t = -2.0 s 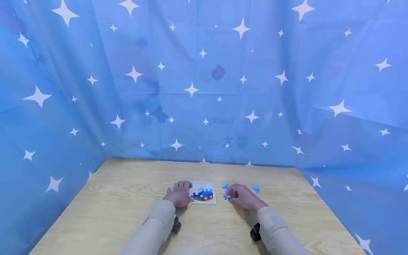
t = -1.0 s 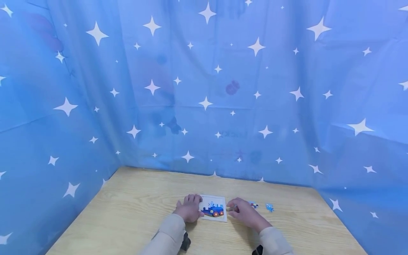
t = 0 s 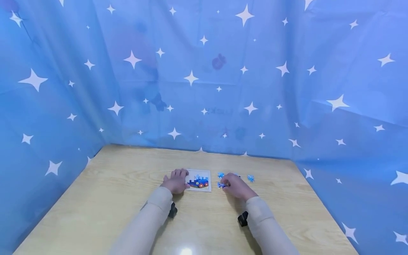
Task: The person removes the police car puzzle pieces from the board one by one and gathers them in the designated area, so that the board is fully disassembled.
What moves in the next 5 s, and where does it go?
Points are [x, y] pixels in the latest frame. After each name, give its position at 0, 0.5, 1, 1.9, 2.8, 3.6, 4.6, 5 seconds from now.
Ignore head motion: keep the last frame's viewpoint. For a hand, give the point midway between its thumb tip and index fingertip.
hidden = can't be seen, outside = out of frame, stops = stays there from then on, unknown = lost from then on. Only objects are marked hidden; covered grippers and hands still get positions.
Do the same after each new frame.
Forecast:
blue car-center puzzle piece: [198, 179] [198, 179] [198, 179] [200, 179] [194, 180] [223, 175] [236, 182] [237, 184]
right hand: [227, 187] [223, 181] [209, 183] [210, 184] [200, 179] [229, 174] [235, 184] [226, 186]

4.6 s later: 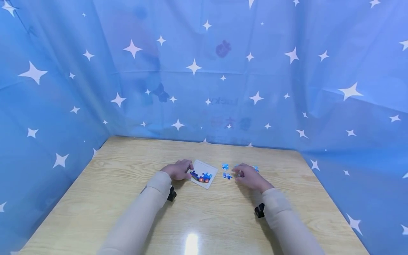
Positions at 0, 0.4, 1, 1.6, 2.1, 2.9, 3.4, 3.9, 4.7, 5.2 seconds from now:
blue car-edge puzzle piece: [208, 176] [208, 176] [208, 176] [208, 176] [208, 176] [206, 170] [206, 169] [205, 169] [223, 168] [230, 168]
right hand: [240, 175] [231, 177] [247, 179] [238, 173] [212, 173] [213, 173] [214, 170] [214, 169] [231, 168] [238, 169]

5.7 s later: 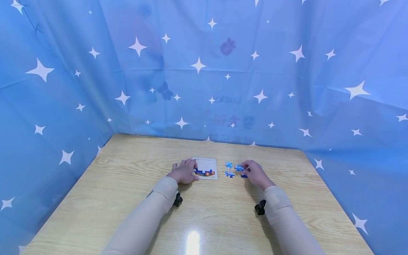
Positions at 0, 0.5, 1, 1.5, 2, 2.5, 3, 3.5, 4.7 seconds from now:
blue car-edge puzzle piece: [240, 169] [244, 171] [253, 173] [257, 176] stops
right hand: [247, 169] [253, 172] [261, 175] [265, 177] [267, 177] [261, 172] [231, 170] [218, 175] [217, 175]

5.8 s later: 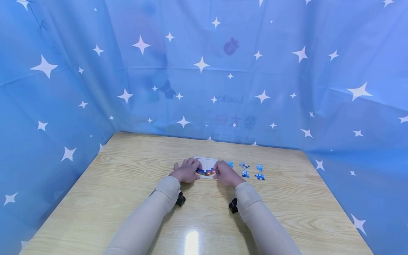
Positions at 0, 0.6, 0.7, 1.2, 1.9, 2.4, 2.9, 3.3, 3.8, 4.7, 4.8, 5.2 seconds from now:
red and blue corner puzzle piece: [213, 171] [213, 171] [213, 171] [214, 171] [217, 173] [220, 173] [222, 174] [224, 174] [228, 175] [234, 177] stops
right hand: [218, 174] [218, 174] [218, 174] [220, 175] [224, 176] [226, 176] [228, 177] [230, 178] [234, 178] [240, 180] stops

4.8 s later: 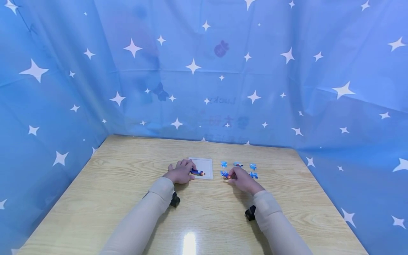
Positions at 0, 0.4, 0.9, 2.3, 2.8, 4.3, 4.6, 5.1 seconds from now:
red and blue corner puzzle piece: [228, 176] [230, 178] [234, 179] [247, 181] [253, 183] stops
right hand: [234, 179] [236, 181] [239, 182] [253, 184] [259, 185] [215, 172] [205, 173] [205, 174]

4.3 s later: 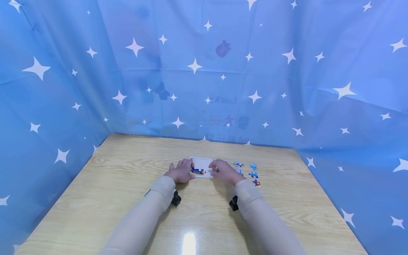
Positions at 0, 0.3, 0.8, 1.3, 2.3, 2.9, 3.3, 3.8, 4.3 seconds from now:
dark blue puzzle piece with orange tab: [201, 171] [199, 172] [199, 171] [199, 172] [201, 171] [206, 172] [209, 173] [213, 174] [217, 175]
right hand: [215, 171] [206, 172] [205, 174] [205, 173] [208, 173] [213, 174] [216, 175] [219, 175] [223, 177]

